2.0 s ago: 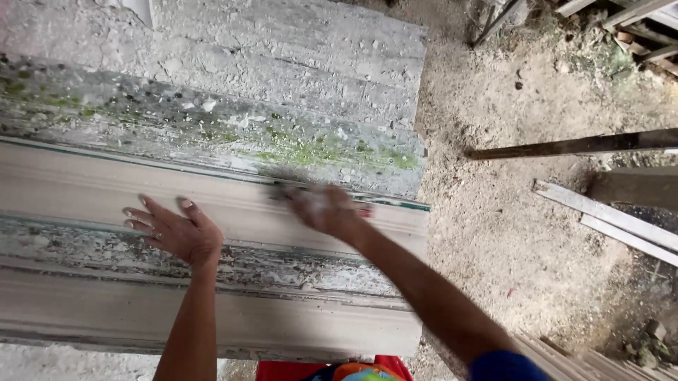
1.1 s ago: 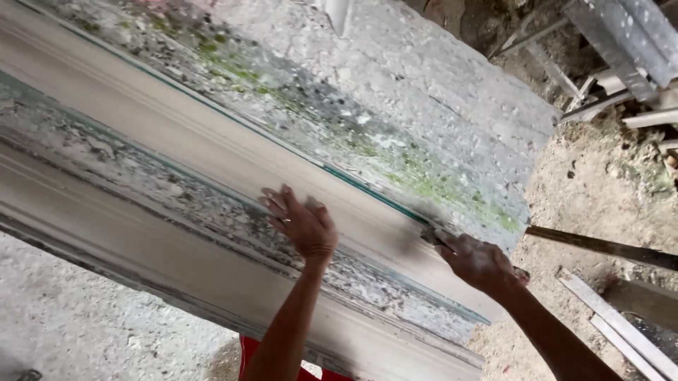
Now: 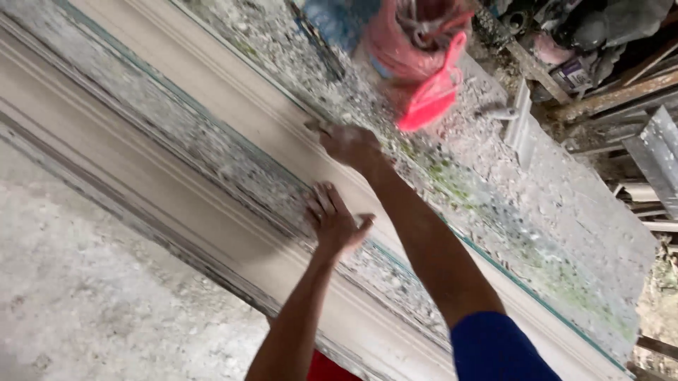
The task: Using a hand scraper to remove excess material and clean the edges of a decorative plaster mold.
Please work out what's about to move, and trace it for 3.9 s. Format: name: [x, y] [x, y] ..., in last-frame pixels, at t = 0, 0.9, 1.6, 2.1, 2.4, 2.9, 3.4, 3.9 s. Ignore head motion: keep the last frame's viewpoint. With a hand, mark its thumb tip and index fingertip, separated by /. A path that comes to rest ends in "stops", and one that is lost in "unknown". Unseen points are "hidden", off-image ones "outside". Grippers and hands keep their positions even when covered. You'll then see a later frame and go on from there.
hand scraper with red handle: [345, 142] [300, 112] outside outside outside outside [165, 15] outside
left hand: [375, 218]/[327, 181] [162, 88]/[150, 78] outside outside outside outside outside outside
right hand: [320, 137]/[325, 135] [268, 107]/[282, 102] [134, 6]/outside outside outside outside [156, 14]/[160, 8] outside

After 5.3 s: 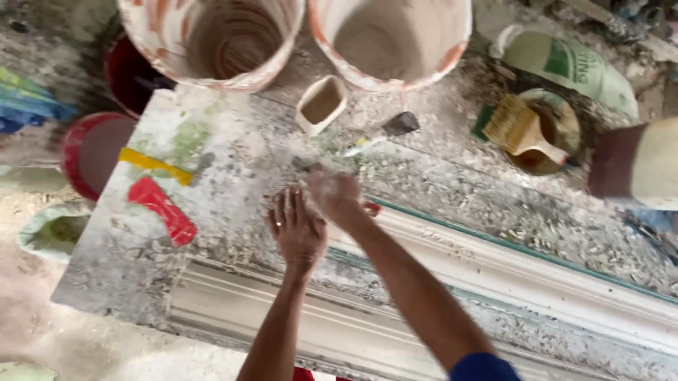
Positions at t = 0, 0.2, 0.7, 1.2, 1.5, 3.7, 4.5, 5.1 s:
hand scraper with red handle: [337, 188] [439, 226] [408, 187] [374, 168] [393, 182] outside outside outside
right hand: [355, 177]/[363, 174] [418, 216]/[433, 220] [397, 206]/[392, 193] [372, 182]/[346, 173] [377, 191]/[355, 180] outside outside outside

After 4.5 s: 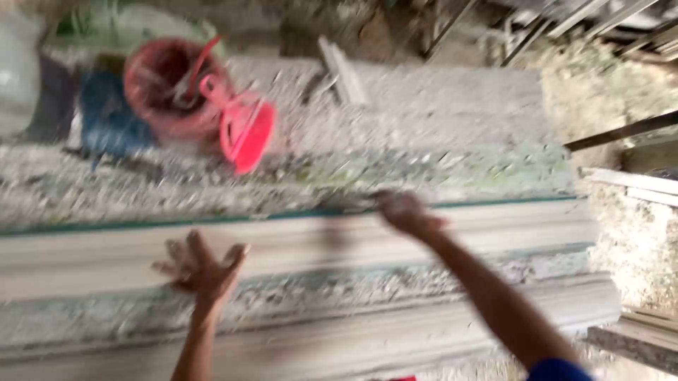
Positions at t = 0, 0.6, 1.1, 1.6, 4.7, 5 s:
hand scraper with red handle: [403, 210] [666, 202] outside [586, 201] outside outside
left hand: [246, 244]/[192, 230] [349, 224]/[306, 230] [341, 228]/[301, 232] [346, 229]/[305, 233] outside outside
right hand: [395, 197]/[387, 191] [634, 197]/[623, 195] [642, 216]/[662, 212] [568, 200]/[561, 197] outside outside

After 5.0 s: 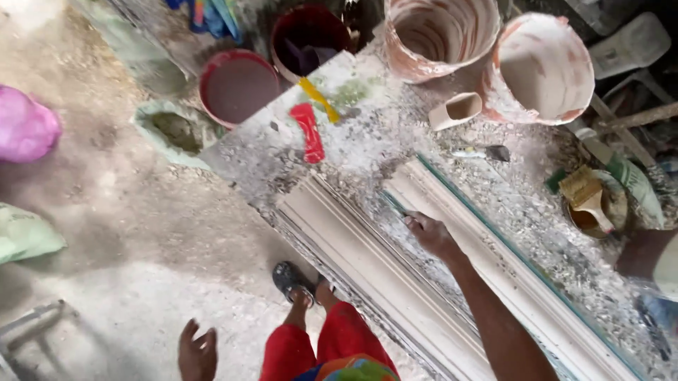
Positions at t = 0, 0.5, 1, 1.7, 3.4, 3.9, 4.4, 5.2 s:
hand scraper with red handle: [424, 229] [405, 208] [424, 223] [406, 208] hidden [418, 221] [397, 207] [387, 216]
left hand: [212, 330]/[193, 320] [222, 354]/[203, 349] [233, 327]/[214, 319] [225, 329]/[199, 323] unknown
right hand: [407, 219]/[405, 212] [386, 197]/[389, 192] [408, 212]/[394, 204] [393, 211]/[386, 197] unknown

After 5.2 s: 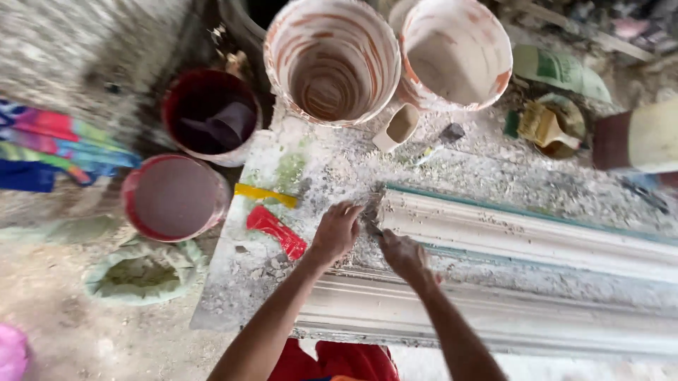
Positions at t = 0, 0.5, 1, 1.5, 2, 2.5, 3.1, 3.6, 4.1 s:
hand scraper with red handle: [400, 252] [370, 277] [383, 257] [367, 259] [386, 238] [378, 244] [383, 245] [392, 220] [387, 244]
left hand: [356, 221]/[365, 207] [375, 214]/[371, 214] [381, 202]/[388, 210] [397, 214]/[387, 210] [401, 216]/[398, 214] [388, 199]/[399, 194] [373, 206]/[375, 206] [375, 205]/[374, 208] [380, 218]/[381, 223]
right hand: [383, 245]/[385, 238] [368, 245]/[367, 249] [374, 233]/[370, 243] [372, 227]/[370, 233] [372, 233]/[378, 226] [373, 212]/[373, 218] [382, 208]/[379, 220] [372, 208]/[377, 217] [377, 204]/[374, 219]

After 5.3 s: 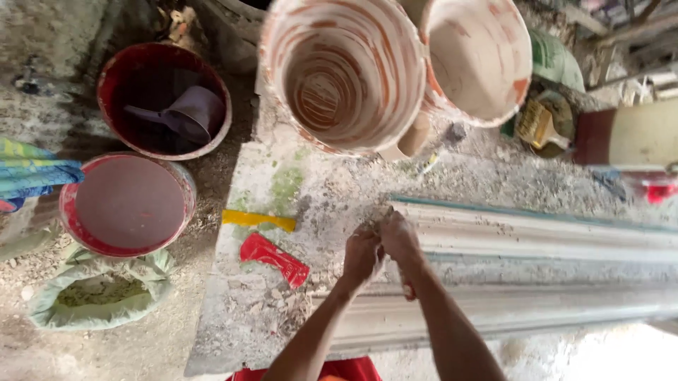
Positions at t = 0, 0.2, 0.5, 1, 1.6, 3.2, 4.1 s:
hand scraper with red handle: [399, 252] [412, 235] [399, 249] [415, 210] [368, 298] [387, 265] [505, 265]
left hand: [383, 246]/[383, 246] [388, 243]/[387, 241] [388, 243]/[387, 242] [381, 248]/[376, 249] [387, 216]/[378, 219] [366, 230]/[353, 235] [428, 222]/[424, 200]
right hand: [381, 220]/[382, 226] [391, 206]/[391, 217] [386, 210]/[388, 222] [405, 180]/[401, 188] [355, 286]/[364, 264] [364, 295]/[385, 263] [490, 259]/[500, 250]

